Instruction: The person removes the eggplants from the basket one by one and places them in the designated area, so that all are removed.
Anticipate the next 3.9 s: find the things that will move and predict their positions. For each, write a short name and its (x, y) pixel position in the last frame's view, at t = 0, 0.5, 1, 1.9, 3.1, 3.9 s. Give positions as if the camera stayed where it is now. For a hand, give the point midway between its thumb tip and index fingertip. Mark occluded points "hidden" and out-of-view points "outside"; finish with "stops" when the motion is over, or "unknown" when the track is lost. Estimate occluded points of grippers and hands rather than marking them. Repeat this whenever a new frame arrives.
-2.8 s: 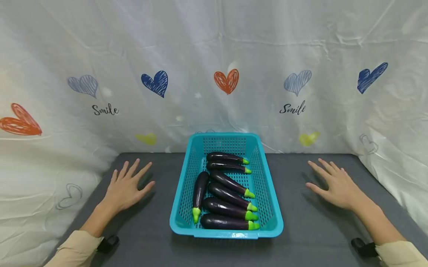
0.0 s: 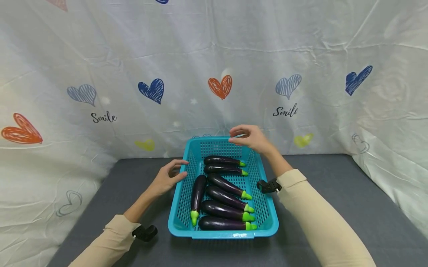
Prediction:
purple eggplant with green stem: (223, 160) (223, 160) (223, 160) (219, 158) (219, 158) (216, 151)
right hand: (229, 137) (218, 145) (214, 153) (210, 157) (210, 158) (206, 145)

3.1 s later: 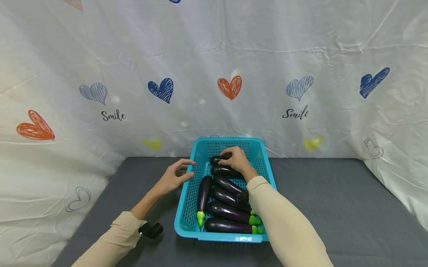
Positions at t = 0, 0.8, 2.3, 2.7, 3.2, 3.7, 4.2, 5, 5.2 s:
purple eggplant with green stem: (226, 159) (223, 152) (240, 138) (249, 136) (259, 134) (271, 137) (282, 141) (299, 153) (300, 159)
right hand: (217, 159) (214, 146) (232, 126) (241, 123) (255, 122) (268, 123) (281, 124) (299, 134) (299, 140)

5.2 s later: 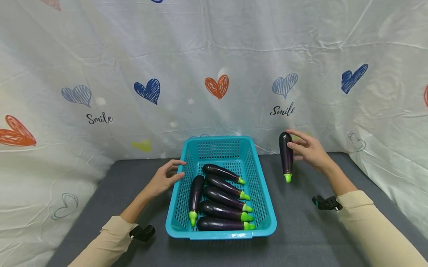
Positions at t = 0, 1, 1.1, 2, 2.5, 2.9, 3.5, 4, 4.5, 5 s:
purple eggplant with green stem: (287, 155) (278, 165) (277, 165) (276, 168) (276, 167) (267, 168) stops
right hand: (286, 137) (277, 155) (276, 156) (275, 157) (278, 156) (284, 153) (285, 152) (278, 148) (260, 138) (246, 134)

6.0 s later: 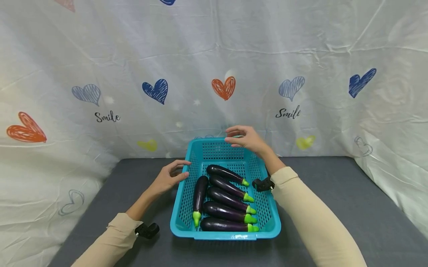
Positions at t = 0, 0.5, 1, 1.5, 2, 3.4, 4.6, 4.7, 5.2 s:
purple eggplant with green stem: (226, 174) (226, 174) (226, 174) (226, 174) (227, 174) (223, 163) (229, 149) (230, 149) (237, 143)
right hand: (226, 136) (219, 144) (216, 153) (212, 160) (210, 167) (207, 153) (214, 136) (216, 136) (225, 128)

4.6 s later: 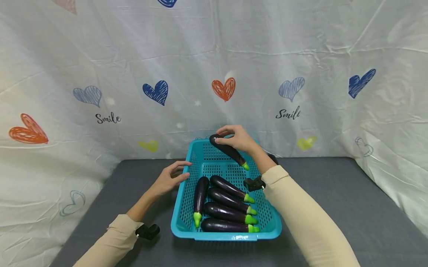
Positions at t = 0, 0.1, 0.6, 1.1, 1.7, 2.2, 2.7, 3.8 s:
purple eggplant with green stem: (229, 150) (230, 149) (237, 144) (248, 142) (266, 139) (272, 146) (279, 148) (292, 165)
right hand: (215, 137) (216, 136) (225, 129) (237, 125) (258, 122) (267, 129) (276, 135) (289, 153)

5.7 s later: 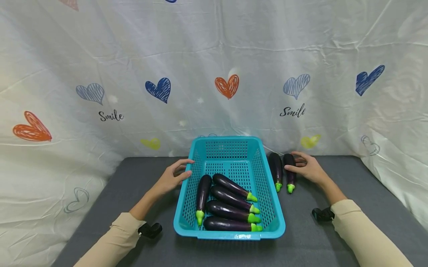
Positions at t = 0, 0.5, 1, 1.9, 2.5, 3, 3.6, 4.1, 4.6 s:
right hand: (288, 159) (296, 154) (296, 150) (271, 146) (257, 143) (242, 139) (232, 134) (221, 139) (218, 149)

